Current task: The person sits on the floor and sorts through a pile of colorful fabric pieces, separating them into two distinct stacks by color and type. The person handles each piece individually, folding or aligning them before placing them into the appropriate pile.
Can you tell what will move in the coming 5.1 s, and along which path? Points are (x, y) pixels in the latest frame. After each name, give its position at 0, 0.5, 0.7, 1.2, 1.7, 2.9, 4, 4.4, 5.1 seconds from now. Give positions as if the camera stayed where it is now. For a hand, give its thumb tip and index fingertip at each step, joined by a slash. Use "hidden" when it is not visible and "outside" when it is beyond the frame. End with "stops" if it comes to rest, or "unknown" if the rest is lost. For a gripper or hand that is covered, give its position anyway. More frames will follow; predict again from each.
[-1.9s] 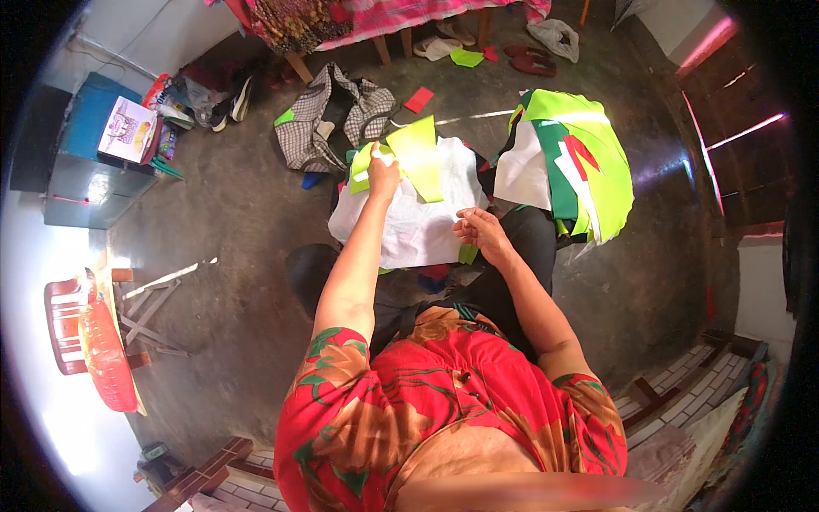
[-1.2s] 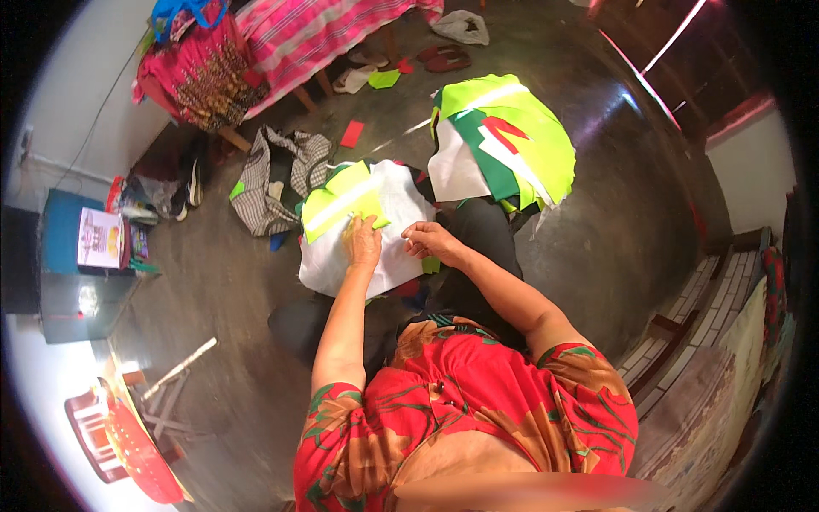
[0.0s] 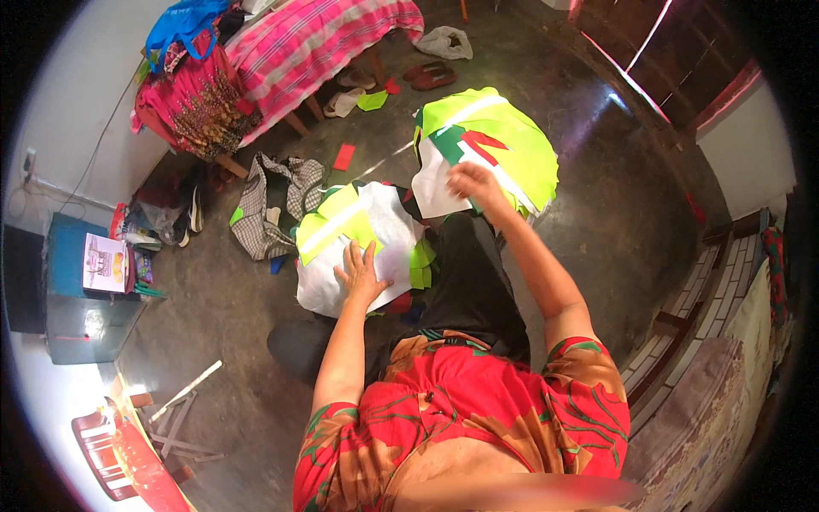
neon yellow fabric piece: (466, 111) (466, 111) (466, 111) (466, 113) (478, 114) (540, 126) (526, 106) (436, 221) (420, 258)
neon yellow fabric piece: hidden hidden hidden hidden hidden hidden hidden (459, 258) (453, 287)
right hand: (456, 178)/(450, 177) (485, 140)/(490, 125) (479, 138)/(485, 121) (468, 130)/(471, 124) (473, 122)/(475, 124) (548, 90)/(549, 88) (540, 79)/(535, 75) (459, 201)/(453, 204) (430, 243)/(426, 250)

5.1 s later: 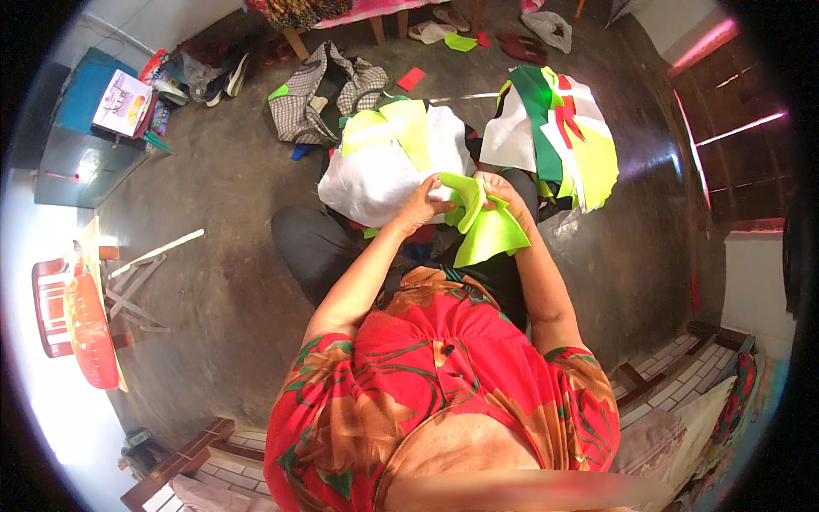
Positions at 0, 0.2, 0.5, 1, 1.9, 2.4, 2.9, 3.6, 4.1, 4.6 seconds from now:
neon yellow fabric piece: (465, 196) (458, 202) (437, 186) (406, 144) (432, 140) stops
neon yellow fabric piece: (490, 236) (491, 240) (488, 227) (487, 223) (487, 220) (478, 208) (455, 194) (388, 174) (363, 158) (366, 160)
left hand: (455, 205)/(444, 176) (455, 205)/(453, 175) (427, 187)/(428, 178) (404, 120)/(406, 113) (432, 166)/(431, 168) (460, 206)/(462, 189) (444, 199)/(446, 186) (372, 173)/(380, 174) (344, 165)/(335, 157) (385, 186)/(383, 176)
right hand: (488, 184)/(478, 190) (483, 190)/(473, 198) (488, 173)/(479, 174) (484, 172)/(476, 173) (483, 172)/(475, 173) (482, 164)/(474, 162) (469, 165)/(462, 158) (460, 178)/(457, 169) stops

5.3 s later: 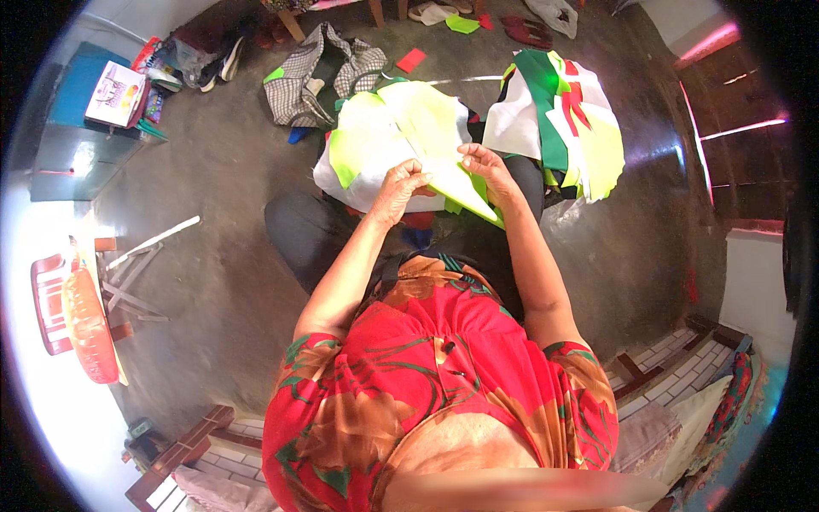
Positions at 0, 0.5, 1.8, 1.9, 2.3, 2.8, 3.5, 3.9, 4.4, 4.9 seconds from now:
neon yellow fabric piece: (456, 184) (403, 138) (401, 127) stops
neon yellow fabric piece: (599, 154) (599, 154) (599, 154) (599, 154) (599, 154) (603, 146) (606, 138) (617, 154) (500, 169) (443, 196)
neon yellow fabric piece: hidden hidden hidden hidden hidden hidden hidden (603, 171) (510, 213) (496, 224)
left hand: (430, 174)/(430, 177) (378, 132)/(375, 130) (400, 183)/(390, 153) (399, 183)/(390, 153) (397, 184)/(388, 153) (393, 185)/(384, 155) (395, 186)/(385, 155) (397, 186)/(388, 155) (423, 173)/(409, 148) (442, 203)/(444, 193)
right hand: (463, 163)/(461, 150) (490, 161)/(488, 154) (482, 166)/(479, 161) (481, 165)/(478, 162) (552, 150)/(551, 143) (572, 131)/(588, 131) (585, 123)/(591, 127) (629, 139)/(631, 141) (535, 154)/(519, 147) (486, 170)/(480, 174)

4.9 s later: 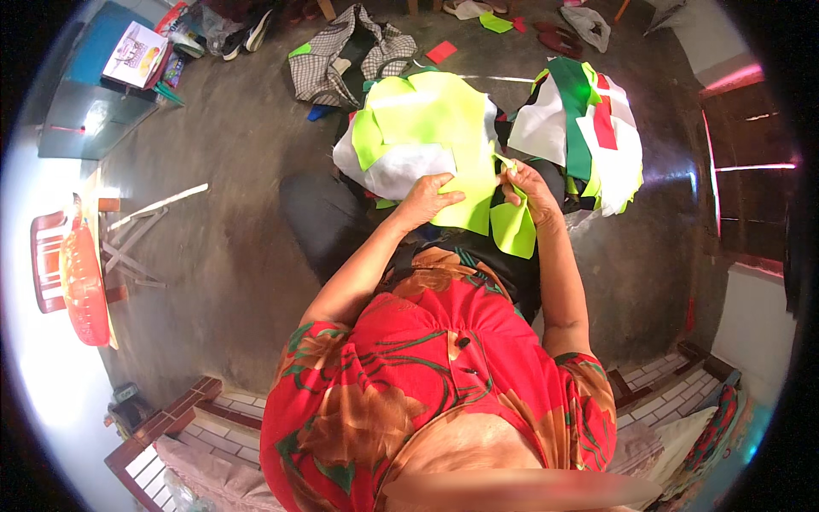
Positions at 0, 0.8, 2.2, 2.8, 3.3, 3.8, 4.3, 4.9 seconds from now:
neon yellow fabric piece: (466, 189) (392, 161) (383, 147) (383, 147) (383, 147) (383, 147) hidden hidden
neon yellow fabric piece: (513, 224) (511, 224) (439, 146) (439, 166) stops
left hand: (462, 197)/(464, 187) (383, 169)/(374, 148) (423, 158)/(424, 154) (436, 186)/(433, 166) (424, 170)/(419, 163) (406, 154)/(406, 134) (427, 178)/(414, 146) unknown
right hand: (510, 169)/(503, 173) (511, 167)/(502, 170) (522, 155)/(497, 149) (519, 159)/(496, 151) (518, 159)/(496, 151) (517, 159)/(495, 150) (511, 162)/(492, 152) (576, 161)/(575, 154)

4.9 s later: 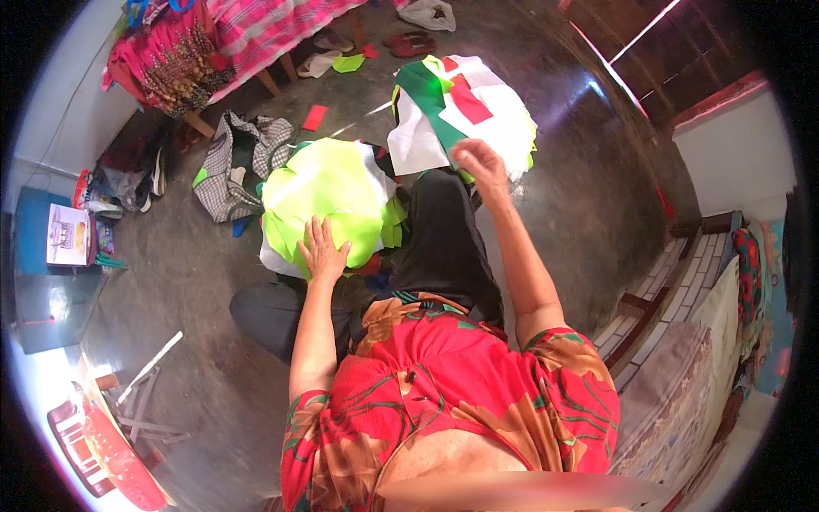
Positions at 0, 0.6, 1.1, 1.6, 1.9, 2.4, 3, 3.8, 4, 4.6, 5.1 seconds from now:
red fabric rectangle: (468, 102) (468, 102) (467, 102) (469, 102) (471, 103) (467, 104) (463, 99) (415, 174) (389, 227) (322, 208) (306, 219)
white fabric piece: (503, 133) (503, 133) (503, 133) (503, 133) (503, 133) (503, 133) (501, 111) (488, 124) stops
right hand: (460, 153)/(457, 147) (477, 149)/(490, 141) (471, 122)/(479, 117) (478, 118)/(485, 114) (482, 119)/(488, 118) (475, 119)/(484, 117) (467, 114)/(474, 110) (435, 157)/(423, 157) (402, 202)/(399, 210) (389, 223)/(388, 228) (387, 225)/(385, 229)

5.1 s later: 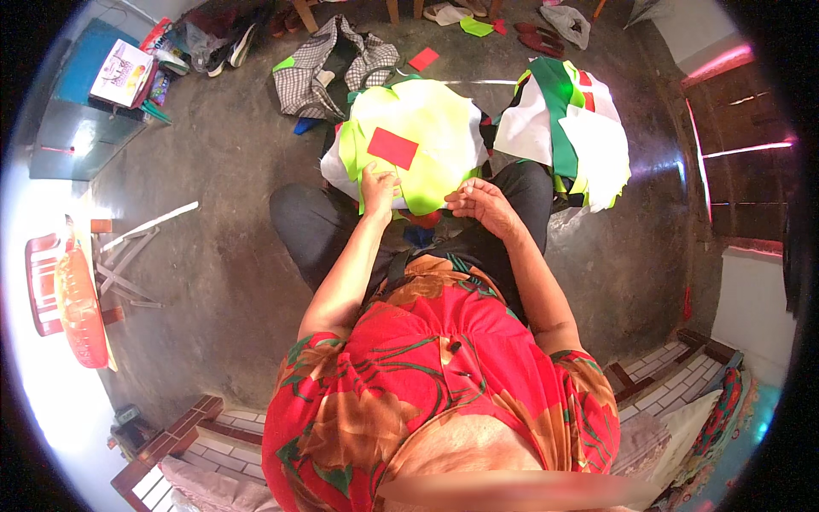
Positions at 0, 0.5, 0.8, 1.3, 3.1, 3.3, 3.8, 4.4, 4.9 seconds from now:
white fabric piece: (596, 148) (596, 148) (596, 148) (597, 140) (428, 155) (435, 153) (438, 155) (427, 148) (427, 140)
left hand: (395, 173)/(380, 161) (405, 187)/(404, 156) (402, 188)/(401, 158) unknown
right hand: (467, 189)/(463, 192) (470, 189)/(464, 190) (545, 147)/(547, 142) (578, 140)/(580, 136) (509, 195)/(510, 185) stops

